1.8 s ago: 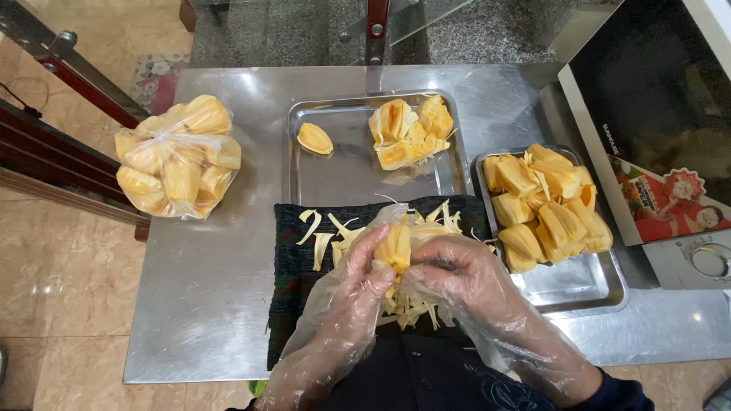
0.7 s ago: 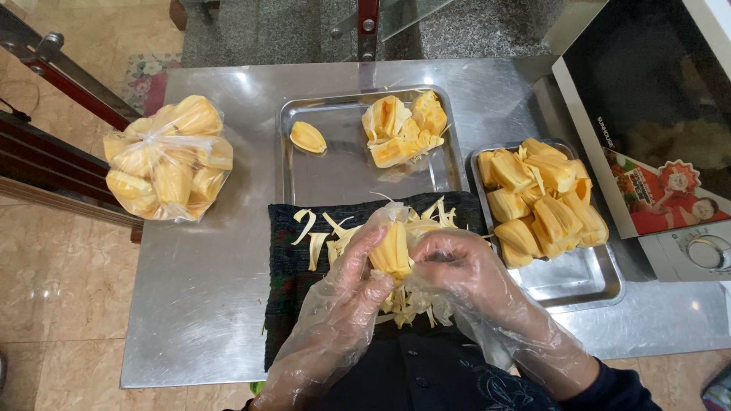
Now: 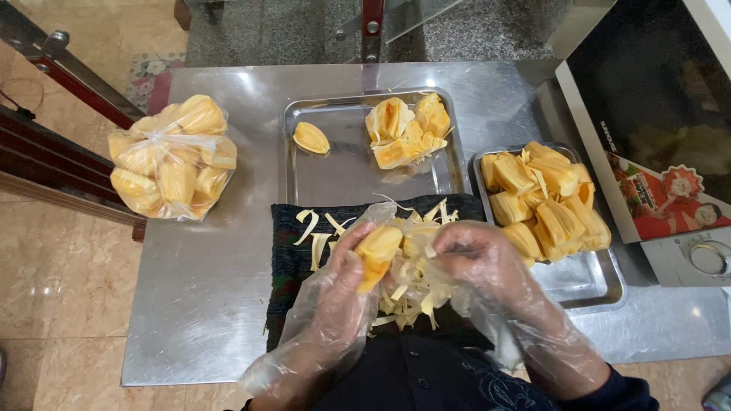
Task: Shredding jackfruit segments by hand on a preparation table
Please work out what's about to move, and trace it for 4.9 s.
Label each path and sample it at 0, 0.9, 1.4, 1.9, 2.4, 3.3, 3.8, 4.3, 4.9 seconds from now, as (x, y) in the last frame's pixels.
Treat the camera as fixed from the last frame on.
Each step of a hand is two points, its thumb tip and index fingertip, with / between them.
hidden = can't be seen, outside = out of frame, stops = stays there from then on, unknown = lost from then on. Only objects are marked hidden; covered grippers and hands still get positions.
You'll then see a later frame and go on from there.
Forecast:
yellow jackfruit pod: (378, 252) (388, 243) (389, 244) (389, 250) (390, 246) (354, 245) (361, 245) (347, 237) (347, 238)
left hand: (358, 259)/(371, 226) (381, 269)/(376, 228) (387, 269)/(383, 222) (379, 274)/(378, 232) (388, 272)/(386, 225) (321, 234)/(351, 213) (336, 241)/(360, 212) (303, 235)/(333, 207) (292, 234)/(336, 204)
right hand: (436, 256)/(435, 257) (405, 267)/(408, 256) (407, 269)/(409, 261) (424, 268)/(409, 265) (418, 265)/(407, 270) (411, 247)/(408, 234) (378, 274)/(382, 252) (434, 248)/(419, 240) (444, 256)/(416, 216)

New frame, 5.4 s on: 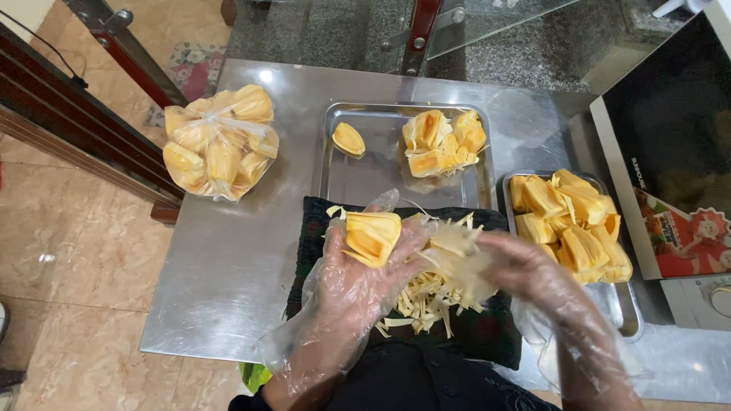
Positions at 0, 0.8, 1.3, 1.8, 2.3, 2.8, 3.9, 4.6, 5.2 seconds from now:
yellow jackfruit pod: (372, 237) (398, 234) (411, 240) (412, 246) (403, 256) (340, 247) (373, 235) (401, 245) (390, 241)
small torn jackfruit piece: hidden hidden hidden hidden (435, 242) (385, 165) (339, 161) stops
left hand: (338, 227)/(380, 208) (373, 231)/(394, 204) (396, 244)/(395, 229) (396, 242)/(393, 233) (385, 241)/(398, 238) (311, 235)/(333, 226) (347, 217)/(374, 220) (385, 229)/(407, 227) (368, 227)/(392, 229)
right hand: (486, 275)/(473, 242) (402, 278)/(410, 226) (439, 263)/(433, 251) (419, 270)/(427, 243) (444, 258)/(431, 243) (380, 190)/(386, 164) (398, 258)/(395, 245) (427, 240)/(422, 235) (469, 260)/(468, 244)

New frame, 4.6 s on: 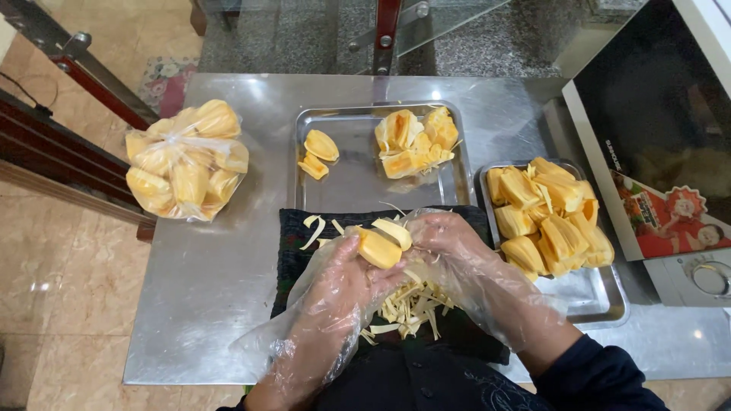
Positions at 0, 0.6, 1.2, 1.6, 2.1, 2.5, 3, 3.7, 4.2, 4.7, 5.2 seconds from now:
yellow jackfruit pod: (376, 248) (366, 244) (410, 245) (428, 237) (516, 262) (650, 243) (597, 289) stops
left hand: (355, 234)/(381, 229) (341, 233)/(368, 231) (375, 225)/(415, 233) (389, 218)/(427, 222) (455, 246)/(495, 260) (415, 239)/(433, 214) (373, 249)/(376, 224) (351, 255)/(355, 224) (378, 267)/(361, 230) (382, 288)/(375, 246) (352, 271)/(351, 252)
right hand: (401, 240)/(396, 235) (446, 256)/(444, 240) (574, 184)/(560, 189) (589, 192)/(588, 159) (512, 284)/(500, 237) (634, 257)/(642, 232) (684, 287)/(620, 264) (590, 250)/(576, 239) (427, 284)/(415, 252) (460, 281)/(449, 218) (460, 261)/(437, 233)

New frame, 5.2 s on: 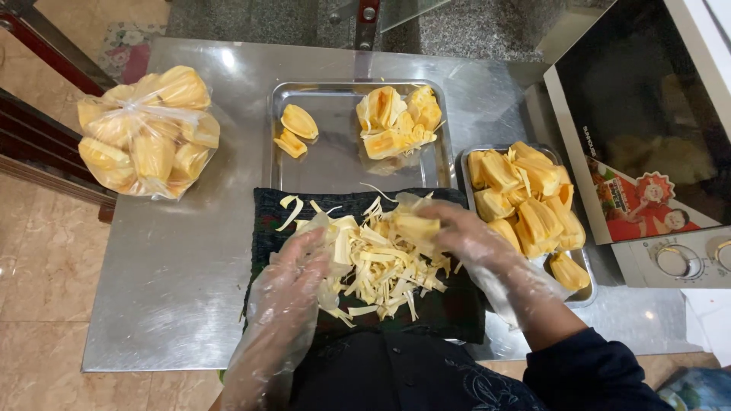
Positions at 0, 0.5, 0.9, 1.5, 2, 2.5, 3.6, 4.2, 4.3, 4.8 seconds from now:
jackfruit pod with pale fibres: (416, 226) (381, 225) (373, 220) (381, 221) (394, 233) (361, 235) (385, 245) (381, 243) (371, 235) (352, 236)
long jackfruit pod: hidden hidden hidden hidden (420, 229) (451, 209) hidden hidden hidden hidden
left hand: (329, 251)/(328, 232) (369, 243)/(376, 207) (364, 250)/(354, 196) (372, 257)/(368, 200) (410, 264)/(393, 222) (361, 251)/(380, 212) (402, 271)/(388, 228) (397, 270)/(391, 228) (384, 260)/(376, 219) (344, 250)/(351, 206)
right hand: (439, 242)/(417, 215) (403, 270)/(401, 197) (442, 234)/(454, 187) (414, 248)/(429, 168) (409, 261)/(408, 206) (453, 222)/(436, 199) (401, 254)/(409, 242) (416, 241)/(408, 240) (428, 235)/(425, 230) (449, 232)/(447, 222)

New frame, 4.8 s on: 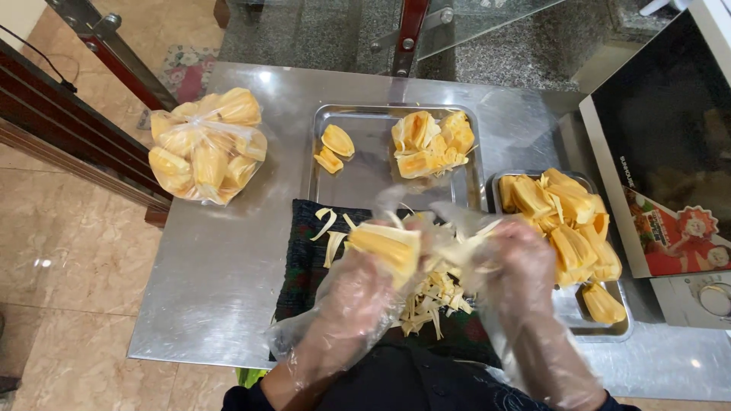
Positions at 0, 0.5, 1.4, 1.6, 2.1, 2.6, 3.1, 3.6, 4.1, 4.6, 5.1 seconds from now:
jackfruit pod with pale fibres: (385, 249) (371, 239) (387, 260) (385, 255) (388, 263) (384, 261) (402, 274) (393, 261) (399, 266) stops
left hand: (379, 261)/(387, 220) (376, 263)/(377, 215) (403, 282)/(405, 229) (402, 275)/(398, 220) (391, 285)/(394, 207) (383, 279)/(385, 199) (404, 301)/(416, 215) (397, 287)/(396, 204) (399, 288)/(400, 208) (393, 290)/(403, 212) (399, 286)/(403, 215)
right hand: (480, 251)/(478, 242) (446, 275)/(445, 248) (429, 258)/(418, 257) (419, 266)/(410, 248) (441, 243)/(441, 228) (429, 298)/(423, 218) (422, 281)/(415, 258) (475, 254)/(473, 264) (438, 276)/(439, 264) (484, 239)/(484, 250) (438, 290)/(435, 265)

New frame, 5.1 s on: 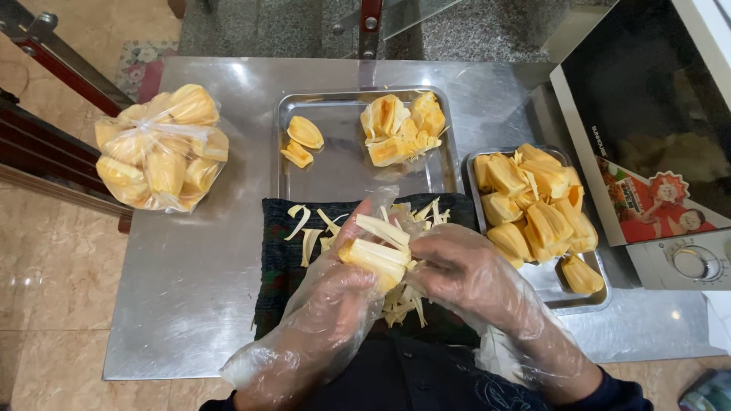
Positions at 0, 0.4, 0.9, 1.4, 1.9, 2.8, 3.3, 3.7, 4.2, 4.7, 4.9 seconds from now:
jackfruit pod with pale fibres: (373, 261) (376, 264) (382, 269) (392, 259) (385, 250) (384, 261) (386, 261) (388, 263) (389, 260) (392, 261) (397, 259)
left hand: (369, 279)/(372, 204) (370, 282)/(384, 209) (365, 270)/(384, 213) (393, 271)/(383, 211) (388, 267)/(367, 201) (400, 278)/(378, 206) (398, 278)/(375, 213) (392, 278)/(375, 217) (401, 279)/(374, 218) (403, 280)/(390, 227) (401, 277)/(397, 227)
right hand: (412, 278)/(408, 253) (414, 266)/(413, 253) (420, 267)/(422, 270) (435, 260)/(428, 257) (431, 248)/(444, 249) (422, 278)/(412, 265) (429, 271)/(417, 275) (425, 272)/(419, 274) (419, 264)/(422, 271) (423, 264)/(424, 268) (426, 266)/(427, 269)

